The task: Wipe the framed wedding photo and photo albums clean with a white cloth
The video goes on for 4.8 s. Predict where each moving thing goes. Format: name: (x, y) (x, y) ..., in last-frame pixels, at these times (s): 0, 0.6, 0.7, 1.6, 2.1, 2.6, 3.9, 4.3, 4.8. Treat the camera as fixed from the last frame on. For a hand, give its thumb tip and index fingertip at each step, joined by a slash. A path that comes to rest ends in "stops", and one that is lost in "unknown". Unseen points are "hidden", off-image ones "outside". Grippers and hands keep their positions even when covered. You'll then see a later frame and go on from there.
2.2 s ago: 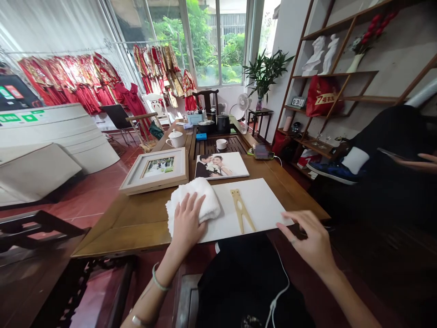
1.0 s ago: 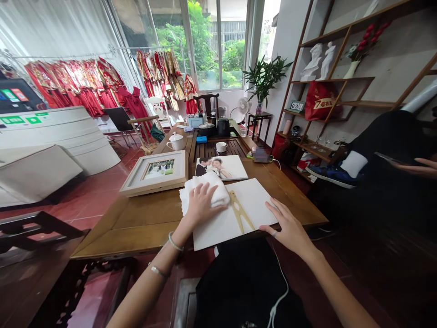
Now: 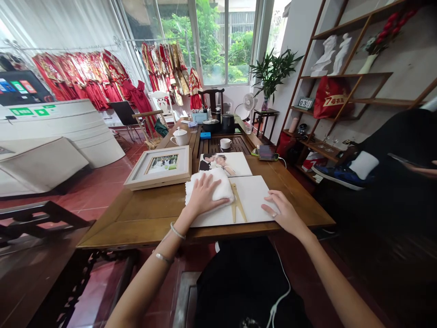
white cloth: (210, 190) (213, 216) (215, 211) (223, 212) (239, 186) (252, 196) (224, 196) (214, 209) (217, 184)
left hand: (228, 201)/(221, 181) (232, 243)/(230, 208) (233, 234)/(230, 205) (220, 230)/(241, 207) (243, 193)/(253, 180) (256, 205)/(268, 192) (223, 209)/(233, 190) (214, 225)/(224, 202) (220, 193)/(226, 178)
right hand: (262, 205)/(262, 200) (264, 202)/(259, 194) (263, 203)/(259, 194) (263, 203)/(259, 195) (264, 202)/(264, 192) (278, 198)/(270, 195) (259, 195)/(254, 190) stops

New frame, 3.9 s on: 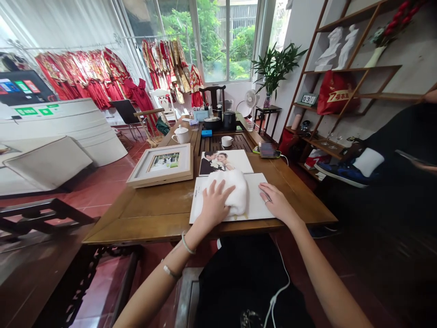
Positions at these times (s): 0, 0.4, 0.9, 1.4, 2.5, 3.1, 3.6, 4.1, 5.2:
white cloth: (225, 193) (215, 207) (218, 182) (213, 212) (228, 208) (217, 183) (239, 202) (241, 186) (246, 220)
left hand: (225, 206)/(234, 187) (215, 221)/(225, 199) (221, 190)/(227, 175) (211, 228)/(226, 204) (228, 225)/(242, 202) (222, 191)/(226, 177) (245, 220)/(253, 199) (243, 195)/(251, 180) (244, 247)/(262, 222)

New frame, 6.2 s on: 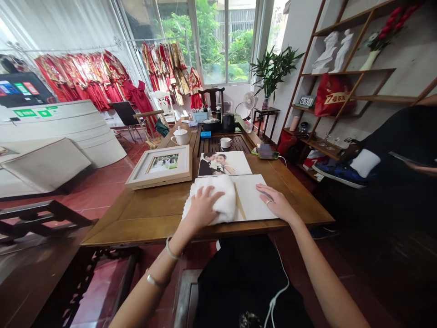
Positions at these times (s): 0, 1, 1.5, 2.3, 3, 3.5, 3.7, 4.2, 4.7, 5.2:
white cloth: (212, 200) (213, 189) (206, 217) (219, 196) (232, 191) (241, 196) (249, 217) (252, 202) (242, 183) (242, 188)
left hand: (211, 211)/(223, 194) (217, 199)/(221, 183) (200, 237)/(218, 210) (220, 208)/(229, 189) (236, 200)/(239, 184) (245, 207)/(249, 190) (255, 238)/(261, 210) (267, 217)/(259, 194) (244, 190)/(253, 177) (242, 194)/(252, 184)

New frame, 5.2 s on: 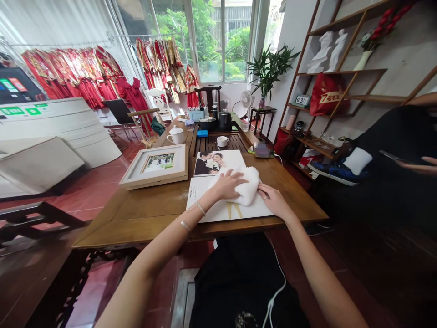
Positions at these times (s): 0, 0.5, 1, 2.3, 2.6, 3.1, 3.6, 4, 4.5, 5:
white cloth: (238, 187) (227, 215) (207, 191) (203, 200) (203, 184) (202, 212) (204, 184) (212, 213) (216, 196) (226, 192)
left hand: (238, 193)/(248, 183) (222, 231)/(242, 209) (209, 201)/(216, 183) (205, 214)/(214, 193) (206, 194)/(210, 179) (201, 228)/(214, 203) (207, 191)/(211, 177) (212, 226)/(221, 200) (216, 209)/(225, 188) (227, 204)/(234, 186)

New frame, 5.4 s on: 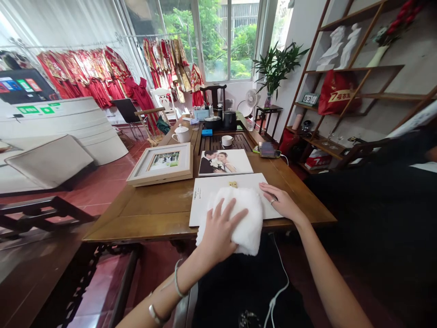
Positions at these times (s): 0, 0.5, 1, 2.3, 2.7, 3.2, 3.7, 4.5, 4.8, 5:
white cloth: (234, 218) (239, 189) (253, 210) (247, 176) (240, 194) (230, 212) (208, 187) (207, 187) (208, 185) (213, 197)
left hand: (232, 241)/(247, 212) (244, 198)/(247, 181) (267, 229)/(260, 199) (245, 178)/(259, 175) (235, 200)/(250, 190) (220, 228)/(243, 207) (207, 197)/(217, 181) (208, 196)/(216, 181) (211, 191)/(217, 177) (214, 206)/(222, 188)

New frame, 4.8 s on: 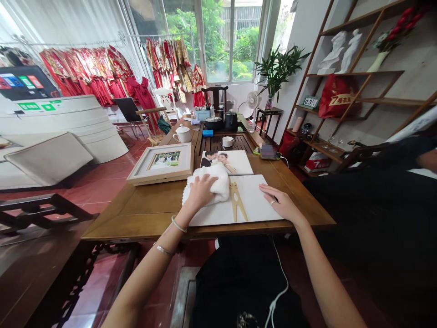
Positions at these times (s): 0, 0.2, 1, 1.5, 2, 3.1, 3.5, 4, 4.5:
white cloth: (208, 185) (213, 197) (229, 186) (235, 210) (240, 189) (244, 203) (246, 182) (244, 192) (234, 216)
left hand: (211, 192)/(217, 178) (214, 207)/(222, 189) (231, 193)/(236, 179) (242, 228)/(245, 202) (247, 198)/(244, 186) (248, 214)/(252, 196) (247, 186)/(257, 176) (242, 200)/(255, 188) (229, 236)/(248, 211)

